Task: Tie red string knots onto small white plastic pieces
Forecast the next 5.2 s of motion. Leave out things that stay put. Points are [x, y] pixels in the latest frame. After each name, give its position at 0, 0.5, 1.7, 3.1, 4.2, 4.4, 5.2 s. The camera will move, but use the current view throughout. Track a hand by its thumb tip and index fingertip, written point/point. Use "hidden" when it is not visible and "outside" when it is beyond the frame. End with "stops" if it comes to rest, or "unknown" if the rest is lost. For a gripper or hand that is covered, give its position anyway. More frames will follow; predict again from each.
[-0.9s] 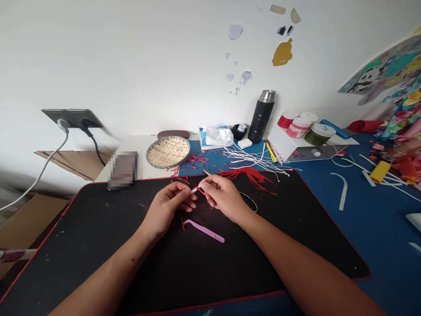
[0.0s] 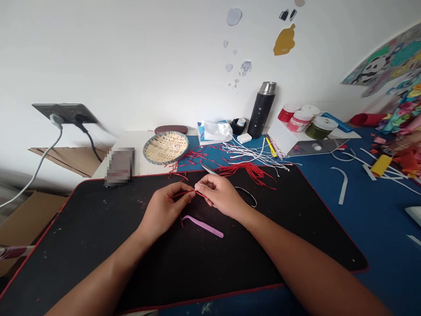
small white plastic piece: [196, 190] [193, 183] [187, 186] [190, 184] stops
short red string: [197, 193] [191, 187] [186, 191] [195, 187] stops
left hand: [197, 193]/[196, 195] [195, 186]/[191, 190] [186, 180]/[182, 188] [196, 190]/[192, 194] [188, 186]/[190, 185] [189, 187]/[191, 187] [191, 189]/[192, 186]
right hand: [195, 185]/[198, 191] [192, 187]/[195, 193] [190, 199]/[194, 207] [198, 177]/[200, 185] [197, 180]/[198, 186] [196, 180]/[198, 187] [195, 182]/[197, 189]

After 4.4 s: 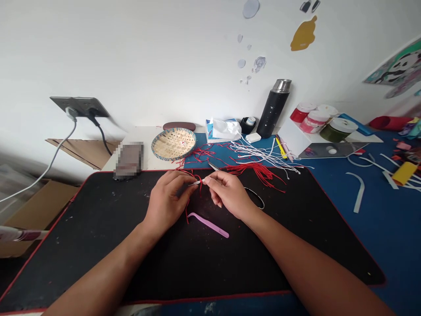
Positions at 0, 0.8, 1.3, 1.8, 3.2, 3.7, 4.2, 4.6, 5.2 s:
small white plastic piece: [199, 182] [201, 183] [201, 183] [196, 194] [198, 185] [198, 190] [197, 189] [196, 186] [199, 185]
short red string: [201, 184] [200, 185] [200, 189] [201, 194] [197, 188] stops
left hand: [197, 184]/[198, 184] [198, 187]/[199, 183] [198, 186]/[197, 187] [201, 190]/[204, 186] [200, 185]/[199, 190] [198, 191]/[201, 194] [191, 188]/[196, 193] stops
right hand: [204, 178]/[205, 185] [203, 179]/[205, 187] [203, 180]/[206, 188] [201, 185]/[203, 194] [198, 191]/[200, 195] [199, 191]/[200, 196] [199, 192]/[203, 201] [200, 192]/[205, 200] [197, 191]/[200, 199]

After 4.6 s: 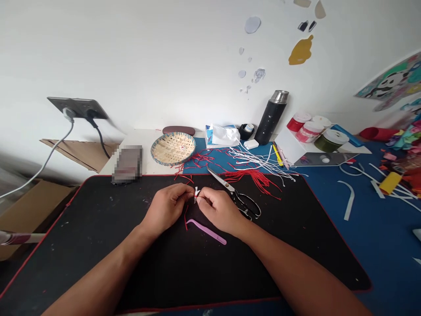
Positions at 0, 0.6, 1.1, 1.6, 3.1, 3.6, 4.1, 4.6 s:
left hand: [189, 193]/[195, 197] [195, 193]/[196, 199] [198, 196]/[199, 202] [200, 198]/[200, 200] [203, 199]/[201, 200] stops
right hand: [199, 199]/[204, 208] [197, 198]/[200, 206] [199, 191]/[203, 197] [198, 192]/[201, 195] [200, 188]/[202, 191] [200, 188]/[204, 193] stops

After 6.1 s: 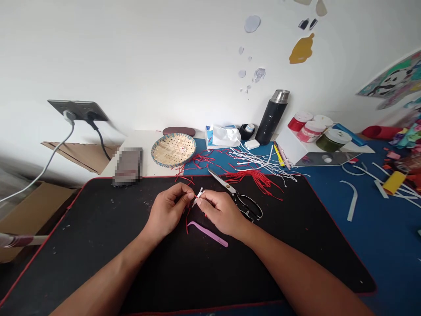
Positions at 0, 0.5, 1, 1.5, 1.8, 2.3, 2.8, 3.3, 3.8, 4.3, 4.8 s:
short red string: [196, 197] [196, 196] [195, 197] [195, 196] [195, 197] [201, 196] [201, 205] [199, 207] [199, 199] stops
left hand: [194, 193]/[192, 201] [193, 190]/[191, 198] [196, 191]/[193, 196] [197, 194]/[195, 192] [194, 191]/[193, 190] [204, 204]/[201, 191] [204, 198]/[199, 196] [203, 197]/[198, 196] stops
right hand: [197, 199]/[207, 212] [196, 198]/[206, 211] [196, 201]/[199, 211] [196, 203]/[198, 212] [202, 190]/[201, 197] [203, 188]/[204, 194] [201, 192]/[202, 197] stops

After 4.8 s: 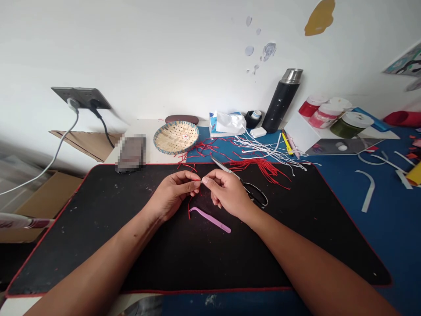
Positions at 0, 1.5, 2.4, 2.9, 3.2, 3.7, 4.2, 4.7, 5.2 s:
left hand: [203, 184]/[199, 180] [203, 184]/[201, 181] [204, 184]/[199, 182] [200, 177]/[197, 180] [198, 176]/[196, 180] [200, 182]/[196, 176] [202, 184]/[198, 180] stops

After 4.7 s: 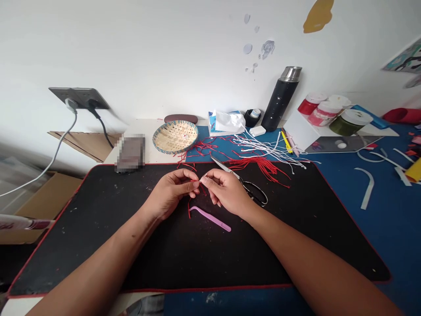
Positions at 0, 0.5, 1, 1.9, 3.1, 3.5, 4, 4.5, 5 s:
short red string: [201, 189] [201, 189] [202, 189] [203, 190] [198, 178] stops
left hand: [203, 184]/[198, 180] [203, 183]/[198, 179] [204, 184]/[198, 180] [204, 185]/[199, 180] [193, 173]/[192, 170] [195, 176]/[191, 171] [200, 179]/[197, 171] [201, 183]/[203, 178] [198, 183]/[203, 180]

